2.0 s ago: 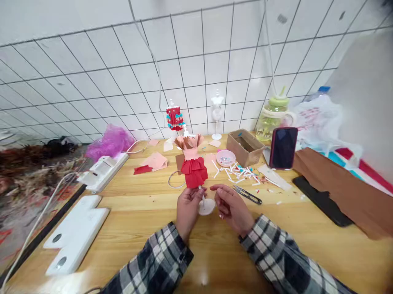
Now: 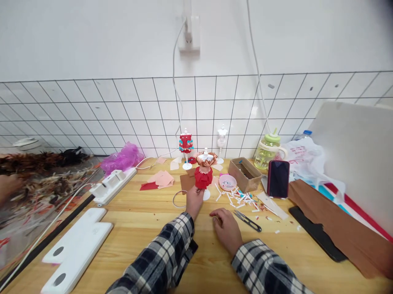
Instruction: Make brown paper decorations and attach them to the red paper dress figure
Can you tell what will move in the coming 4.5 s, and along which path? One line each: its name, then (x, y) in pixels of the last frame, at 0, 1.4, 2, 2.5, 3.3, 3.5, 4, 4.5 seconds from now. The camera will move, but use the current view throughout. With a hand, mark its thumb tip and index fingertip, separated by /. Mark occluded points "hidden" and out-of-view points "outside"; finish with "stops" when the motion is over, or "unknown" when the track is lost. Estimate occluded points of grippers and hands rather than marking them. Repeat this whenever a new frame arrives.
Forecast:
red paper dress figure on white stand: (204, 174) (207, 182) stops
left hand: (205, 189)/(206, 186) (209, 200)/(211, 201) (209, 202)/(211, 203) (209, 201)/(211, 203) (211, 201)/(211, 197) (210, 200)/(210, 197) (211, 200)/(211, 199) (210, 202)/(212, 200)
right hand: (217, 219)/(211, 217) (215, 204)/(214, 199) (216, 201)/(218, 203) (214, 197)/(218, 202) (223, 197)/(221, 200) (220, 200)/(219, 198) (217, 204)/(216, 195) (212, 201)/(213, 197)

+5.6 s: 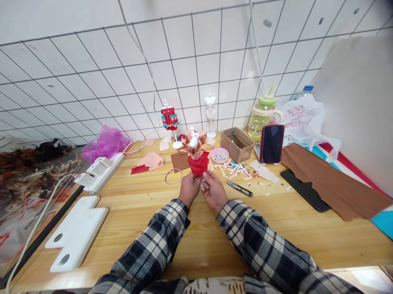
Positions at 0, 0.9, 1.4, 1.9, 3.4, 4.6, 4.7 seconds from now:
left hand: (202, 176)/(203, 177) (202, 176)/(203, 175) (202, 177)/(202, 177) (199, 173)/(200, 173) (196, 185)/(195, 185) (199, 186)/(200, 188) (200, 186)/(201, 187)
right hand: (204, 173)/(206, 173) (202, 175)/(203, 174) (203, 176)/(203, 174) (205, 180)/(209, 173) (219, 183)/(220, 169) (208, 194)/(206, 175) (207, 189)/(203, 175)

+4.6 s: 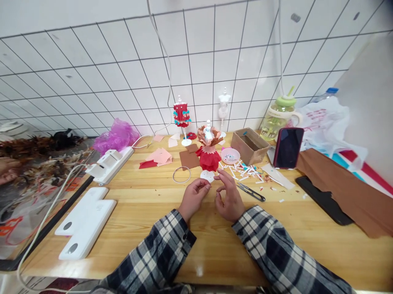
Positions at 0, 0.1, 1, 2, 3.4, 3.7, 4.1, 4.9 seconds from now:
red paper dress figure on white stand: (209, 156) (209, 156) (209, 156) (207, 156) (202, 154) (206, 149) (205, 149) (203, 154)
black thread snips: (251, 193) (251, 193) (251, 193) (246, 189) (244, 189) (247, 190) (246, 189) hidden
left hand: (210, 185)/(210, 187) (211, 185)/(211, 186) (218, 193)/(222, 190) (205, 178)/(206, 170) (206, 167)/(207, 167) (209, 165)/(209, 164) (207, 168)/(206, 158) (206, 175)/(208, 175)
right hand: (219, 194)/(219, 175) (218, 189)/(215, 174) (226, 186)/(222, 187) (246, 182)/(243, 177) (244, 192)/(239, 193) (252, 192)/(249, 193) (247, 193)/(248, 193) (223, 163)/(222, 160)

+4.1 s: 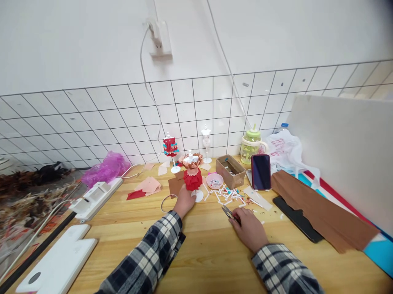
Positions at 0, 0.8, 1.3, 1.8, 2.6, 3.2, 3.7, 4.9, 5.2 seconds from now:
red paper dress figure on white stand: (193, 176) (190, 182) (190, 187) (191, 187) (190, 188) (187, 183) (189, 181) (194, 177) (194, 177)
left hand: (196, 195)/(195, 185) (194, 202)/(196, 202) (194, 204)/(196, 204) (194, 204)/(196, 203) (195, 204)/(197, 202) (193, 202)/(196, 199) (198, 203)/(200, 199) (136, 197)/(132, 187) (137, 198)/(137, 196)
right hand: (232, 218)/(234, 219) (206, 190)/(206, 188) (202, 194)/(201, 189) (201, 194)/(200, 189) (200, 188)/(203, 195) (200, 194)/(197, 195) (232, 219)/(231, 212) (237, 214)/(238, 218) (236, 207)/(237, 209)

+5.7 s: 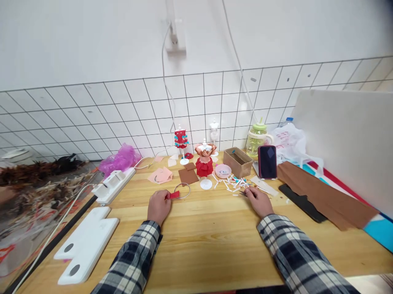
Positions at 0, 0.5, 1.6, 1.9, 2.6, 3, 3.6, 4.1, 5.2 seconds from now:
black thread snips: (245, 194) (244, 204) (244, 211) (243, 211) (245, 210) (248, 195) stops
red paper strip: (173, 195) (162, 188) (156, 191) stops
small brown paper rectangle: (188, 176) (188, 176) (189, 175) (191, 174) (189, 175) (213, 191) (216, 201) (212, 204) (217, 207)
thin tape roll ring: (182, 190) (182, 190) (182, 190) (182, 190) (182, 190) (182, 190) (182, 190) (181, 189) (209, 199)
left hand: (167, 198)/(169, 198) (161, 193)/(157, 183) (185, 172)/(185, 173) (189, 170)/(190, 169) (187, 178)/(184, 176) (212, 189)/(210, 189) (219, 221)/(211, 226) (185, 192)/(184, 194) (218, 209)/(217, 211)
right hand: (246, 190)/(244, 195) (245, 196)/(244, 204) (245, 201)/(245, 208) (245, 203)/(245, 209) (247, 200)/(246, 206) (218, 200)/(215, 179) (218, 195)/(217, 196) (214, 209)/(210, 200) (217, 201)/(216, 194)

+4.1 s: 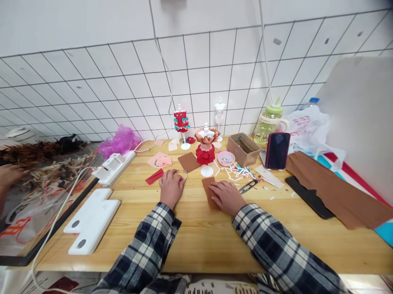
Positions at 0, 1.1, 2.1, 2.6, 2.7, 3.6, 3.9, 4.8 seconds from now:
thin tape roll ring: (180, 176) (209, 188) (204, 182) (206, 182) (206, 182) (172, 171) stops
short white tape strip: hidden hidden hidden hidden hidden (212, 193) (211, 190) (211, 185)
left hand: (184, 179)/(183, 181) (216, 198)/(216, 199) (210, 192)/(212, 190) (208, 189)/(212, 187) (207, 189)/(212, 187) (185, 175)/(180, 172) (207, 187)/(207, 187) (210, 189)/(209, 191)
right hand: (213, 197)/(209, 188) (216, 192)/(215, 185) (215, 186)/(212, 179) (221, 185)/(220, 185) (221, 185)/(221, 186) (215, 190)/(216, 191) (215, 187)/(217, 189) unknown

